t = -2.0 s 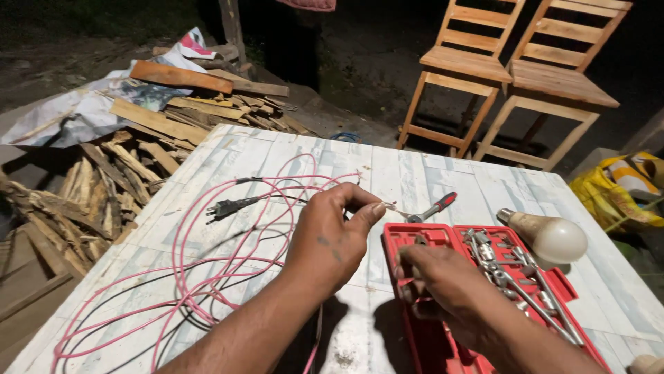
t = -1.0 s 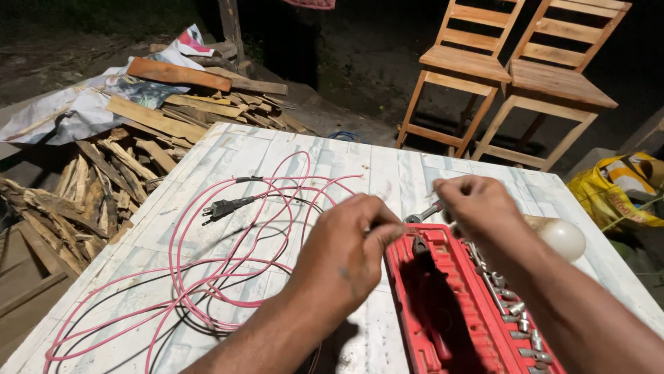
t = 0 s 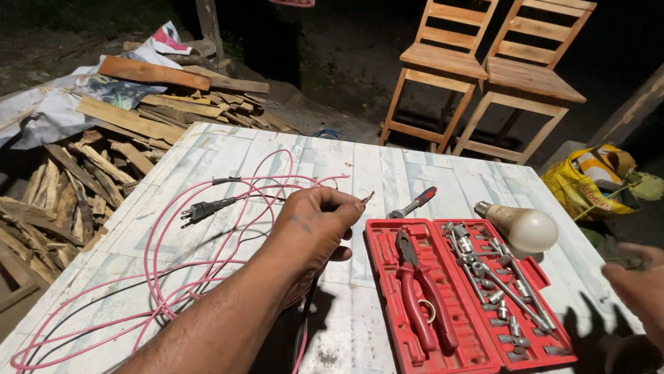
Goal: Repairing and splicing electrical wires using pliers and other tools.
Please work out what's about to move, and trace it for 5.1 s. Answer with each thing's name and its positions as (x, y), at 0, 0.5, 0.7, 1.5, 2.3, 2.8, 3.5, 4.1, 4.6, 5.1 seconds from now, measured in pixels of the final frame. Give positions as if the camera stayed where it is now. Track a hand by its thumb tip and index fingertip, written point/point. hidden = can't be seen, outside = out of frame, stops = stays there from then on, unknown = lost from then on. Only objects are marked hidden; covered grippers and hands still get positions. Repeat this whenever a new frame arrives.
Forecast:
red-handled pliers: (413, 272) (413, 272) (413, 272) (411, 269) (415, 239) (363, 235) (384, 240) (399, 249) (387, 257) (403, 252)
pink and black wires with plug: (230, 239) (228, 241) (226, 239) (228, 239) (223, 235) (233, 264) (234, 276) (238, 269) (214, 238) (214, 239)
left hand: (358, 207)/(359, 215) (364, 211)/(358, 217) (365, 209)/(356, 216) (354, 202)/(353, 212) (319, 179)/(316, 177) (309, 178)/(307, 177) (321, 191)/(320, 191) (331, 197)/(324, 215) (331, 186)/(330, 195) (331, 186)/(328, 195)
right hand: (594, 259)/(600, 252) (393, 198)/(387, 218) (380, 201)/(378, 222) (408, 299)/(436, 287) (442, 272)/(398, 259) (427, 270)/(357, 253) (446, 272)/(409, 259) (444, 297)/(416, 292) (446, 295)/(375, 286) (427, 293)/(393, 279)

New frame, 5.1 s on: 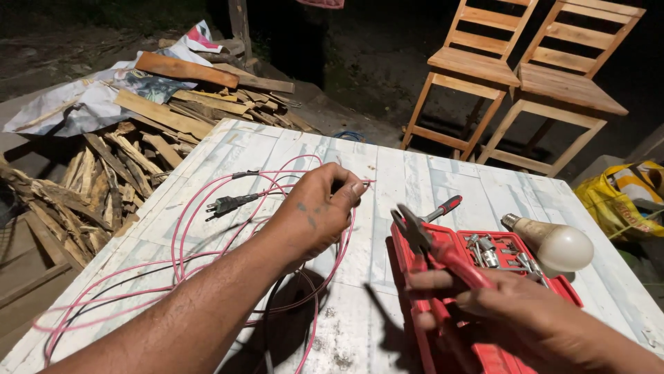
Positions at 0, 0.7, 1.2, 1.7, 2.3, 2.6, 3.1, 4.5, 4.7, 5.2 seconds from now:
red-handled pliers: (434, 256) (433, 276) (433, 276) (433, 276) (433, 276) (433, 276) (433, 276) (432, 277) (446, 273) (487, 214)
pink and black wires with plug: (244, 231) (245, 233) (249, 231) (249, 232) (254, 231) (251, 232) (251, 229) (256, 232) (257, 233) (247, 234)
left hand: (362, 185)/(357, 193) (381, 196)/(376, 205) (385, 201)/(379, 212) (388, 207)/(381, 216) (379, 198)/(376, 211) (403, 202)/(393, 213) (406, 213)/(398, 230) (381, 211)/(367, 209) (384, 202)/(370, 209) (372, 190)/(373, 203)
right hand: (458, 299)/(420, 283) (423, 241)/(423, 241) (388, 210)/(381, 226) (396, 216)/(393, 227) (434, 200)/(427, 201) (421, 205)/(413, 207) (432, 217)/(419, 204) (442, 284)/(459, 287) (450, 275)/(460, 296) (509, 246)/(483, 230)

